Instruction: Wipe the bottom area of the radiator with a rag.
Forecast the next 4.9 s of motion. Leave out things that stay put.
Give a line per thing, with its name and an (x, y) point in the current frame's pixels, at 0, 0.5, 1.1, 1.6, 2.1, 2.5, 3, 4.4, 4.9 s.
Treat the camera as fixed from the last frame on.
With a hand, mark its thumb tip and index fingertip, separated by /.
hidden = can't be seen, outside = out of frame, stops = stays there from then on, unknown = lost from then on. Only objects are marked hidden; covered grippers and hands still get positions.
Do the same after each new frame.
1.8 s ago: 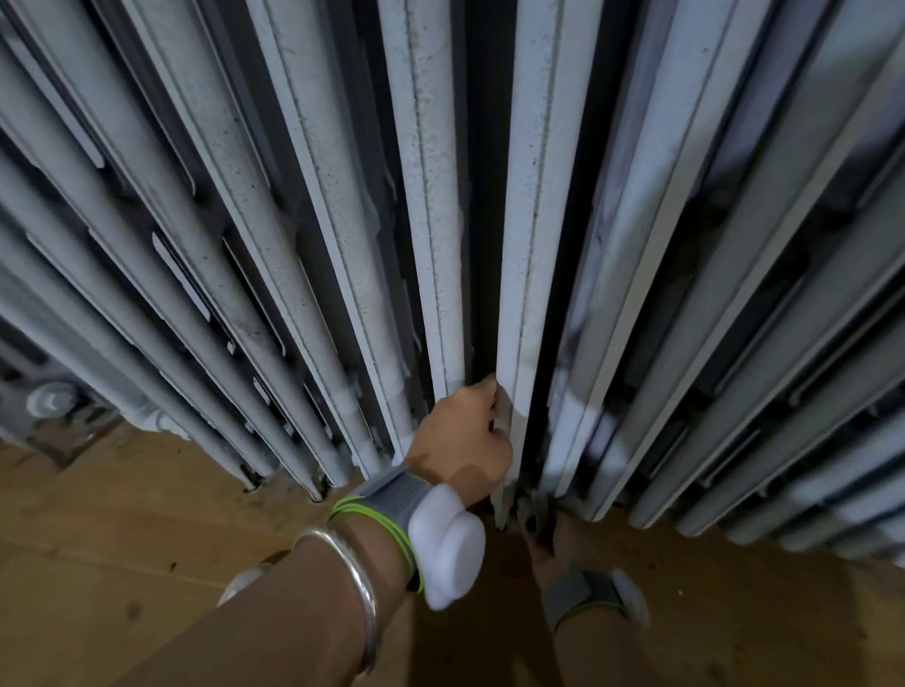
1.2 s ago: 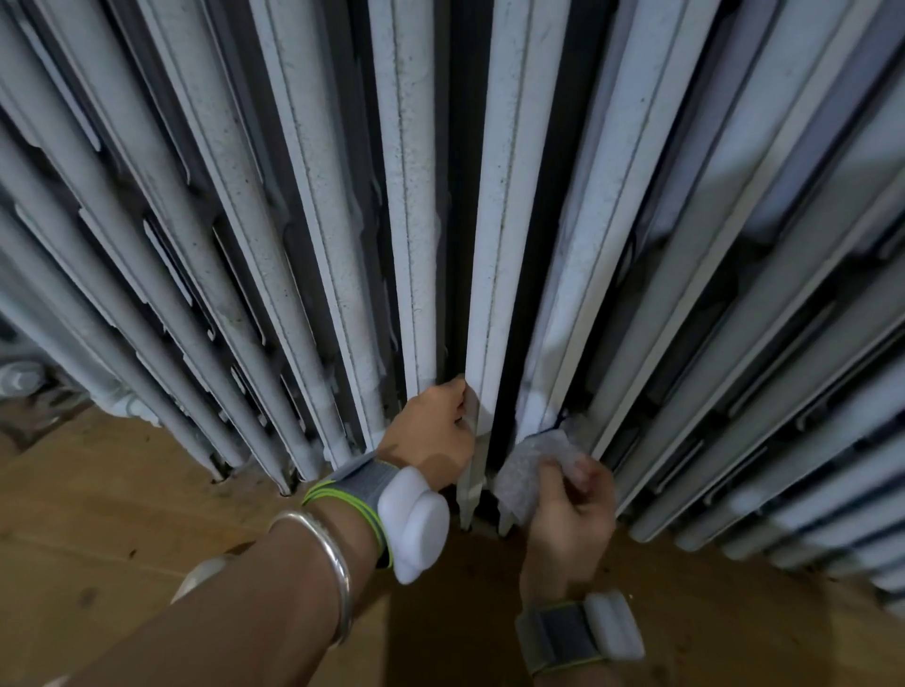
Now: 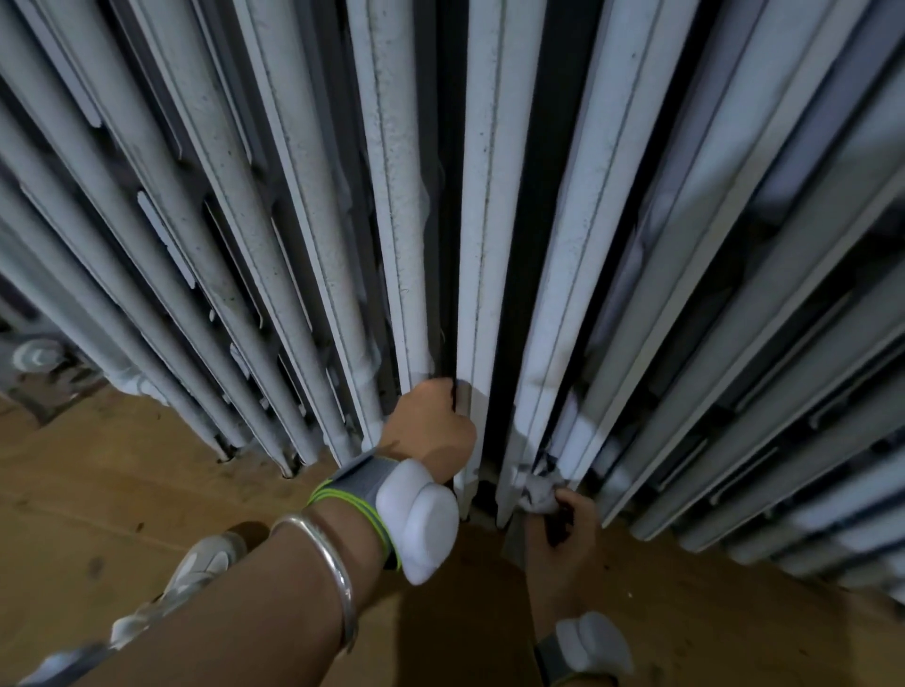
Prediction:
small gray rag: (534, 499) (595, 442) (554, 494) (560, 488) (567, 481) (596, 449) (566, 479) hidden hidden
left hand: (455, 412)/(459, 423) (498, 442)/(505, 392) (496, 441)/(514, 383) (499, 443)/(512, 386) (509, 447)/(514, 385) (506, 450)/(512, 384) (514, 446)/(516, 417) (600, 456)/(595, 417) (583, 454)/(586, 406)
right hand: (532, 498)/(545, 486) (599, 445)/(618, 428) (554, 492)/(566, 483) unknown

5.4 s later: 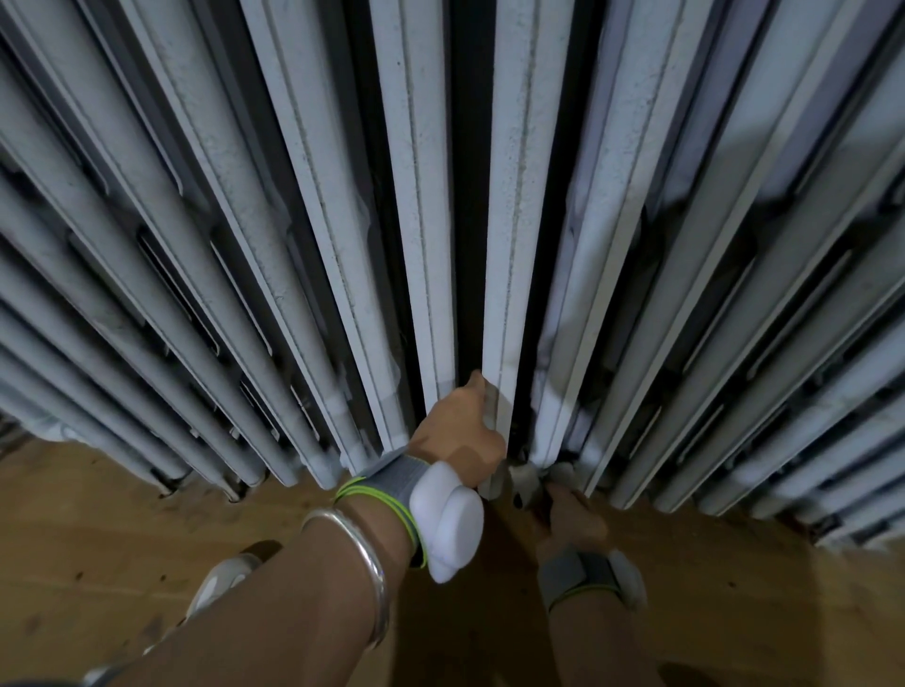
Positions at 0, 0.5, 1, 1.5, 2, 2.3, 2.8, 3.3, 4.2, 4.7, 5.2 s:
small gray rag: (536, 482) (558, 428) (540, 438) (548, 485) (631, 404) (611, 432) (588, 505) (580, 481) (604, 443) (587, 503) (646, 488)
left hand: (489, 430)/(486, 383) (497, 434)/(507, 392) (485, 430)/(485, 385) (483, 437)/(489, 433) (568, 435)/(553, 384) (560, 436)/(560, 382) (530, 444)/(551, 371) (544, 442)/(552, 377) (536, 447)/(535, 373) (538, 442)/(549, 401) (596, 416)/(594, 395)
right hand: (545, 486)/(543, 487) (577, 410)/(598, 396) (548, 447)/(552, 425) (540, 490)/(554, 475) (641, 418)/(649, 397) (613, 439)/(619, 421) (600, 497)/(602, 496) (591, 491)/(587, 481) (611, 451)/(610, 430) (593, 499)/(600, 487) (649, 484)/(675, 477)

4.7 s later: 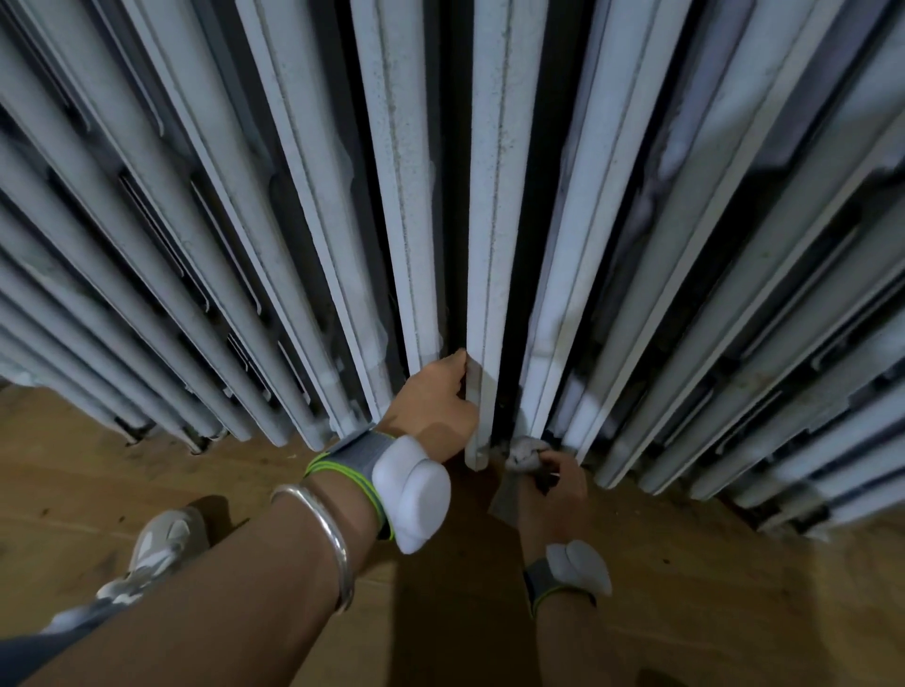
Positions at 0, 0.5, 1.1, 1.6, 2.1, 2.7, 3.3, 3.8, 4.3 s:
small gray rag: (518, 472) (560, 456) (609, 438) (603, 392) (564, 471) (574, 447) (615, 382) (571, 449) (666, 443)
left hand: (458, 405)/(477, 367) (482, 375)/(494, 357) (500, 396)/(497, 365) (538, 406)/(532, 380) (532, 412)/(531, 354) (534, 410)/(531, 362) (540, 409)/(541, 371) (531, 419)/(529, 353) (553, 423)/(549, 425)
right hand: (524, 468)/(532, 457) (566, 453)/(585, 446) (626, 428)/(637, 411) (608, 399)/(614, 382) (579, 464)/(582, 456) (585, 451)/(586, 446) (619, 391)/(624, 365) (577, 459)/(582, 438) (666, 447)/(674, 422)

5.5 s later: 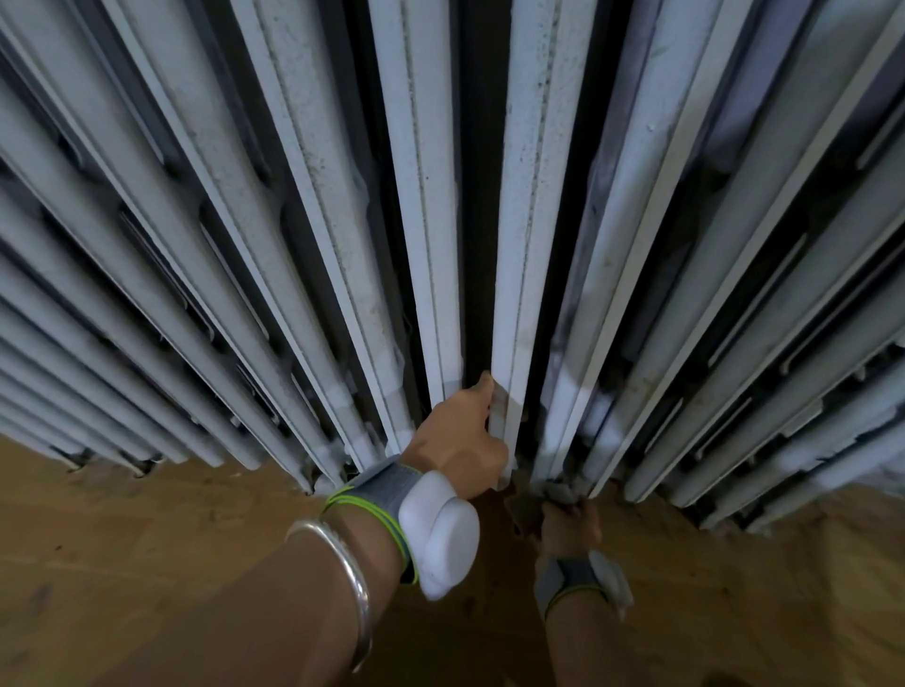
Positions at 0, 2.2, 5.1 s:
small gray rag: (543, 501) (615, 462) (586, 478)
left hand: (483, 448)/(481, 372) (519, 446)/(516, 425) (559, 442)/(556, 369)
right hand: (548, 503)/(559, 494) (608, 478)/(622, 451) (589, 498)/(593, 478)

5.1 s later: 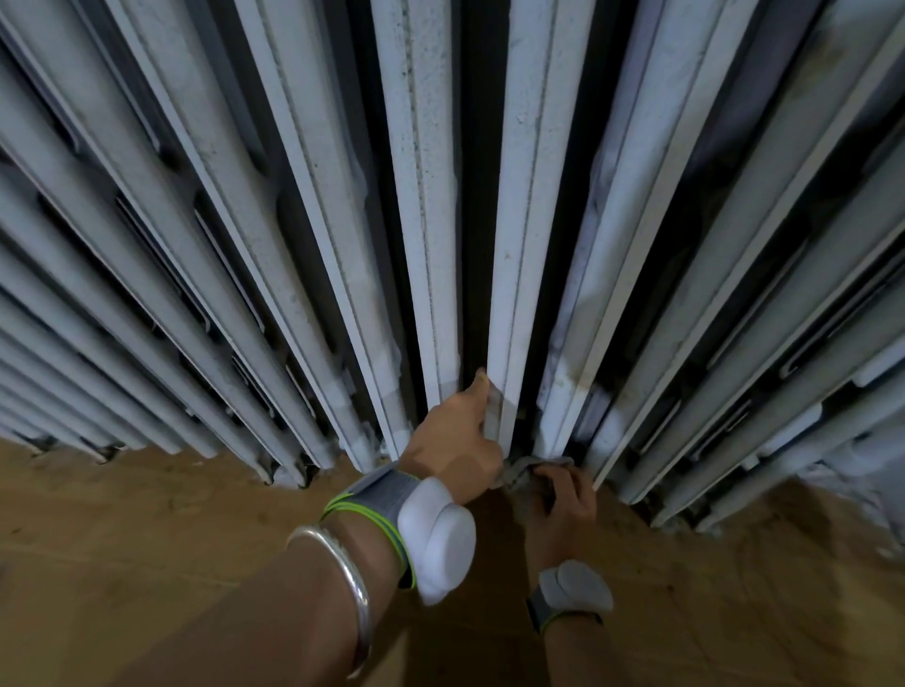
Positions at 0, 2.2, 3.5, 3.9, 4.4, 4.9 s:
small gray rag: (530, 473) (588, 476) (584, 474) (624, 479) (699, 420) (663, 460)
left hand: (483, 435)/(489, 362) (542, 458)/(549, 375) (541, 457)/(549, 373) (572, 468)/(573, 427) (616, 461)/(611, 382) (612, 468)/(608, 388)
right hand: (533, 493)/(536, 473) (592, 479)/(601, 472) (586, 489)/(586, 472) (639, 481)/(642, 478) (707, 425)/(710, 407) (670, 474)/(665, 455)

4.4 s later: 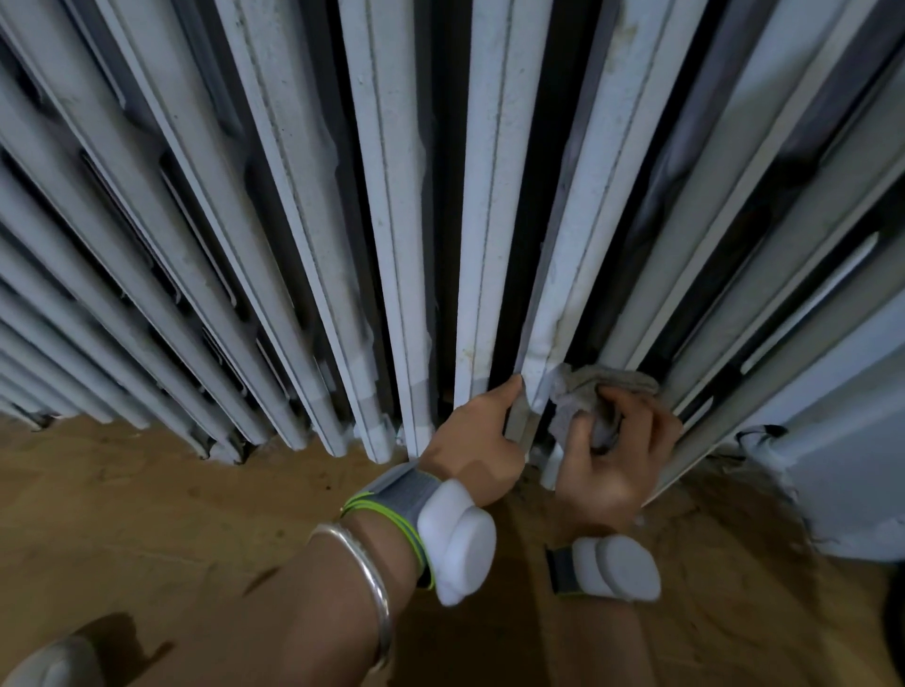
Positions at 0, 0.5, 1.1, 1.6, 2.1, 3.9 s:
small gray rag: (590, 401) (569, 443) (545, 487) (582, 433) (582, 418) hidden
right hand: (594, 405)/(602, 389) (572, 455)/(573, 439) (565, 488)/(561, 487) (600, 429)/(612, 427) (591, 424)/(590, 405) unknown

